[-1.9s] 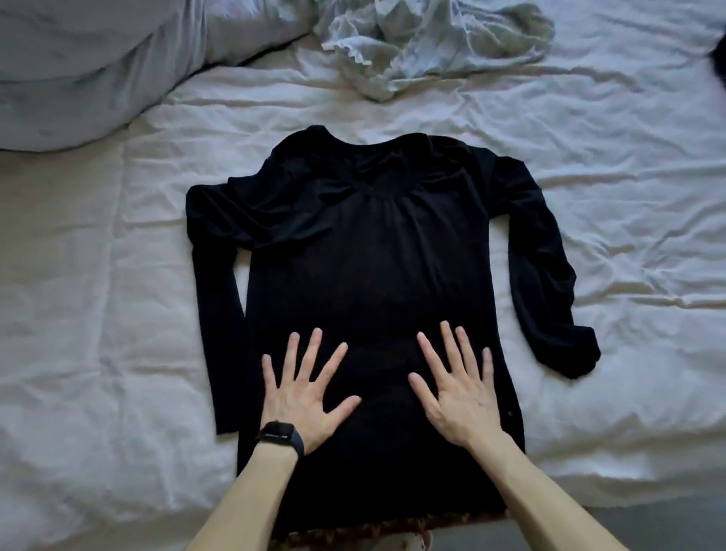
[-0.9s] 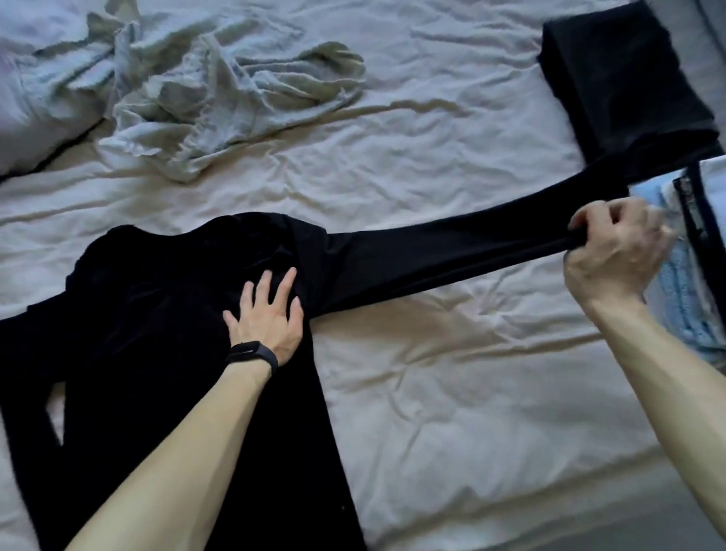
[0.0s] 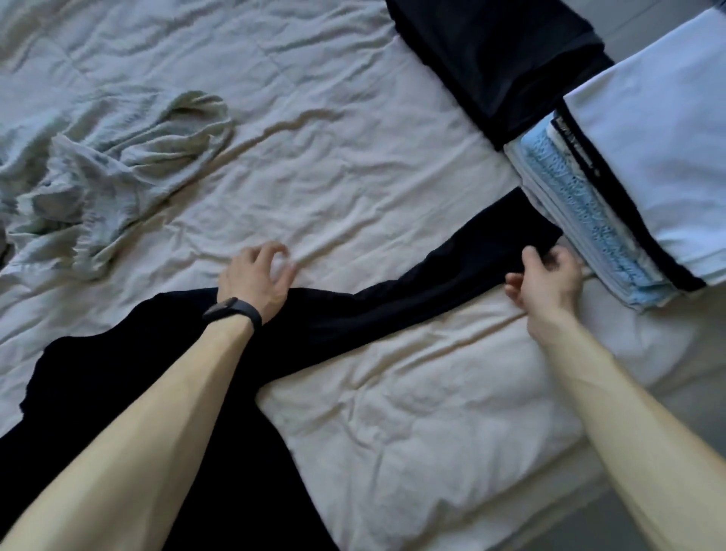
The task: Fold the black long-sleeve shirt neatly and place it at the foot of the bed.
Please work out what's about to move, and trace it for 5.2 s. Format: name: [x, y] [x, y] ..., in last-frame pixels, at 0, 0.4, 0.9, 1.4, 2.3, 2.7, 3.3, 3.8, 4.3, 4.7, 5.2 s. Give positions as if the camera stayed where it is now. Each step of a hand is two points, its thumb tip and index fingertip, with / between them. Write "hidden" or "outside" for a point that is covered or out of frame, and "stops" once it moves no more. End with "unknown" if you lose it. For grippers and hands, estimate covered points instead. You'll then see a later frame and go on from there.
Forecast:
black long-sleeve shirt: [142, 477] [151, 491] [153, 493] [148, 465] [173, 469] outside outside outside outside outside outside
left hand: [293, 263]/[285, 254] [209, 383]/[186, 355] [115, 410]/[92, 388] [46, 351]/[48, 345] outside outside outside outside outside outside outside
right hand: [533, 248]/[537, 250] [325, 359]/[332, 341] [258, 278]/[265, 270] [166, 284]/[180, 278] [125, 531]/[130, 477] [111, 538]/[116, 480] outside outside outside outside outside

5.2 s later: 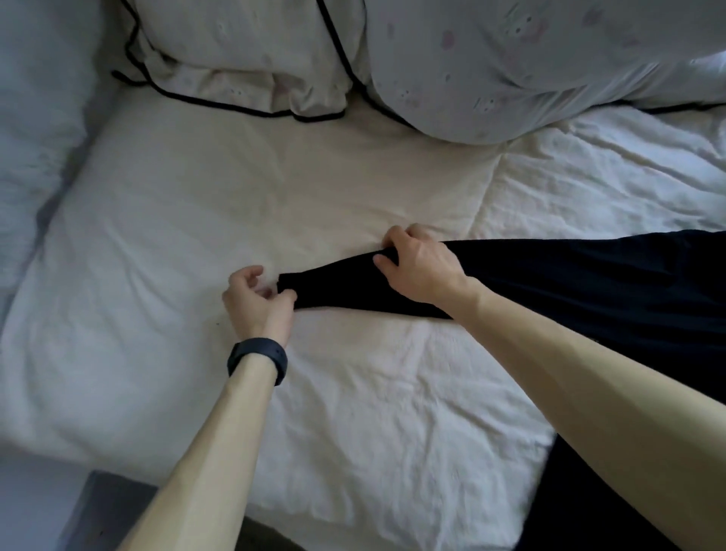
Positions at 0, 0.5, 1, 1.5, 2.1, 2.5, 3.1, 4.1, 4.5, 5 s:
black long-sleeve shirt: [652, 415] [600, 393] [672, 410] outside outside outside outside outside outside [707, 475]
left hand: [287, 286]/[264, 270] [286, 270]/[276, 255] [267, 188]/[256, 187] [462, 326]/[462, 291] outside outside outside outside outside outside/[679, 504]
right hand: [375, 255]/[389, 245] [343, 214]/[339, 215] [485, 288]/[501, 264] [483, 333]/[488, 293] outside outside outside outside outside outside

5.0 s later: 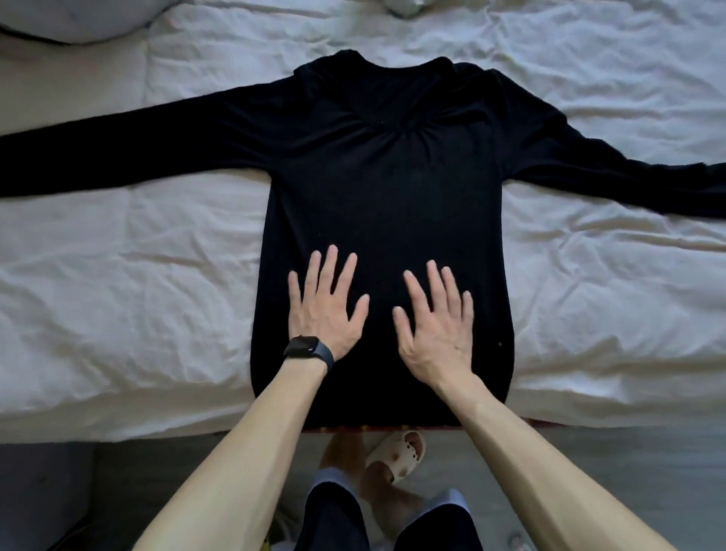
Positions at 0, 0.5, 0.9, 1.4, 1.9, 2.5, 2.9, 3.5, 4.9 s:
black long-sleeve shirt: [383, 239] [383, 239] [383, 239] [429, 180] [481, 146] [557, 134] [450, 209] [376, 253] [414, 198]
left hand: [363, 297]/[348, 256] [374, 267]/[348, 236] [552, 189]/[546, 157] [617, 152]/[611, 148] [678, 147]/[664, 142] outside [642, 112]/[633, 135] [271, 365]/[244, 362] [477, 90]/[470, 89]
right hand: [398, 310]/[412, 274] [531, 282]/[557, 259] [725, 208]/outside outside outside outside [663, 202]/[679, 179] [441, 338]/[437, 295] [508, 159]/[477, 165]

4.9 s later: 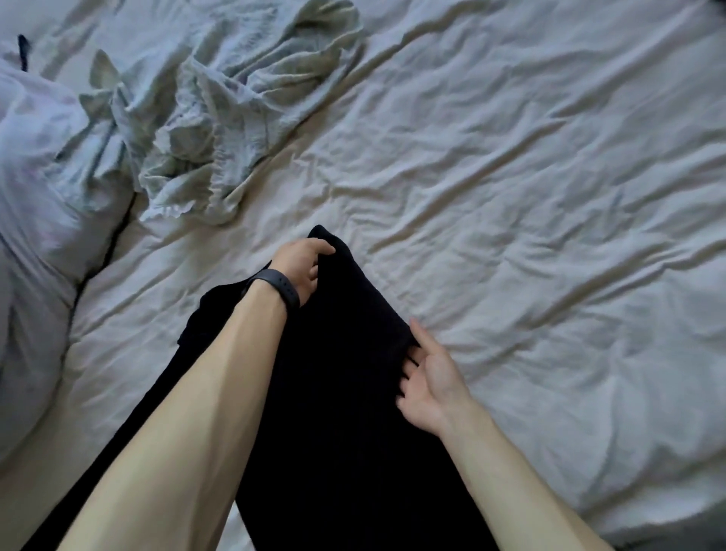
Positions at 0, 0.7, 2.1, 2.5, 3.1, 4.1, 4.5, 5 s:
black long-sleeve shirt: [340, 415] [347, 411] [327, 460] [327, 460] [216, 520] [381, 398] [364, 415] [364, 434]
left hand: [333, 251]/[329, 246] [359, 229]/[343, 230] outside/[311, 544] outside/[159, 550] outside outside/[413, 541] outside/[376, 514] [274, 516]/[236, 492]
right hand: [404, 318]/[380, 333] [410, 312]/[394, 321] outside/[320, 504] [250, 545]/[251, 490] [149, 478]/[138, 442] [470, 545]/[472, 521] outside [353, 497]/[356, 448]

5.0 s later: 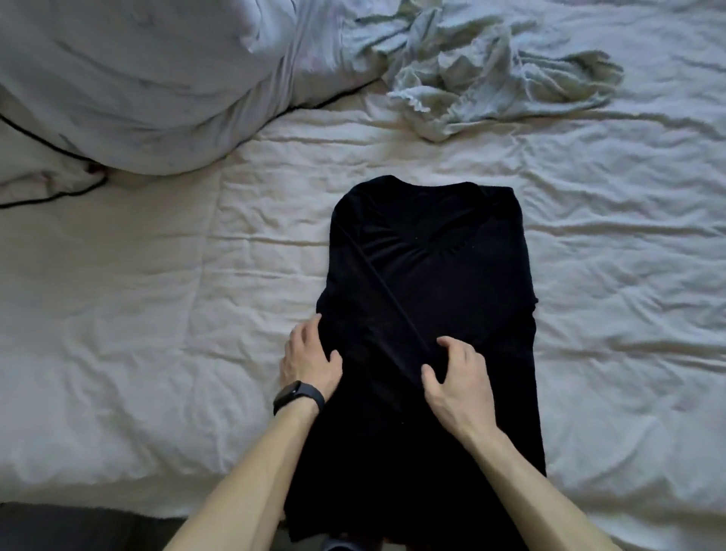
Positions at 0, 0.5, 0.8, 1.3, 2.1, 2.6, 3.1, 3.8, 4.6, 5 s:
black long-sleeve shirt: [425, 347] [412, 336] [417, 332] [409, 328] [408, 313] [409, 316] [415, 337] [414, 338] [417, 343] [415, 350]
left hand: [334, 349]/[316, 315] [327, 304]/[319, 304] [346, 308]/[336, 278] [314, 285]/[319, 273] [321, 290]/[322, 266] [347, 219]/[337, 225] [352, 227]/[333, 212] [364, 289]/[359, 259] [407, 451]/[404, 404] [315, 495]/[264, 480]
right hand: [425, 365]/[441, 339] [387, 255]/[390, 257] [390, 248]/[405, 238] [388, 231]/[393, 231] [340, 198]/[346, 193] [403, 301]/[417, 291] [447, 391]/[473, 382] [505, 505]/[523, 501] [457, 454]/[463, 408] [513, 531]/[551, 519]

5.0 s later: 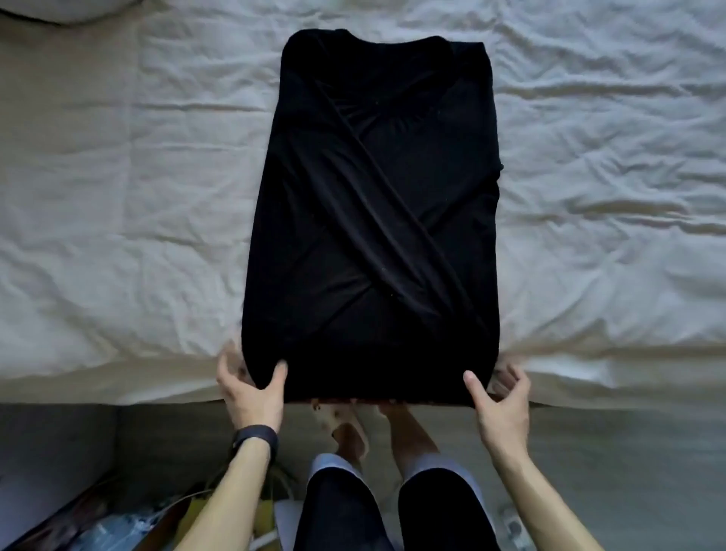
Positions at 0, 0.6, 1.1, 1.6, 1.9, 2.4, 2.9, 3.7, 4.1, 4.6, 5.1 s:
black long-sleeve shirt: [378, 222] [374, 260] [373, 371] [366, 379] [378, 273] [386, 207] [385, 212] [386, 203] stops
left hand: [283, 362]/[230, 354] [263, 405]/[263, 399] [186, 527]/[198, 508] [177, 529]/[182, 510] [197, 359]/[207, 367] [278, 100]/[278, 113] [327, 114]/[319, 108] [380, 185]/[379, 145] [359, 206]/[355, 167] [355, 251]/[351, 215] [489, 316]/[502, 268]
right hand: [468, 373]/[502, 363] [495, 425]/[495, 428] outside outside [563, 404]/[560, 412] [505, 129]/[504, 136] [456, 120]/[463, 116] [401, 163]/[413, 131] [410, 200]/[431, 165] [445, 254]/[463, 217] [551, 271]/[564, 238]

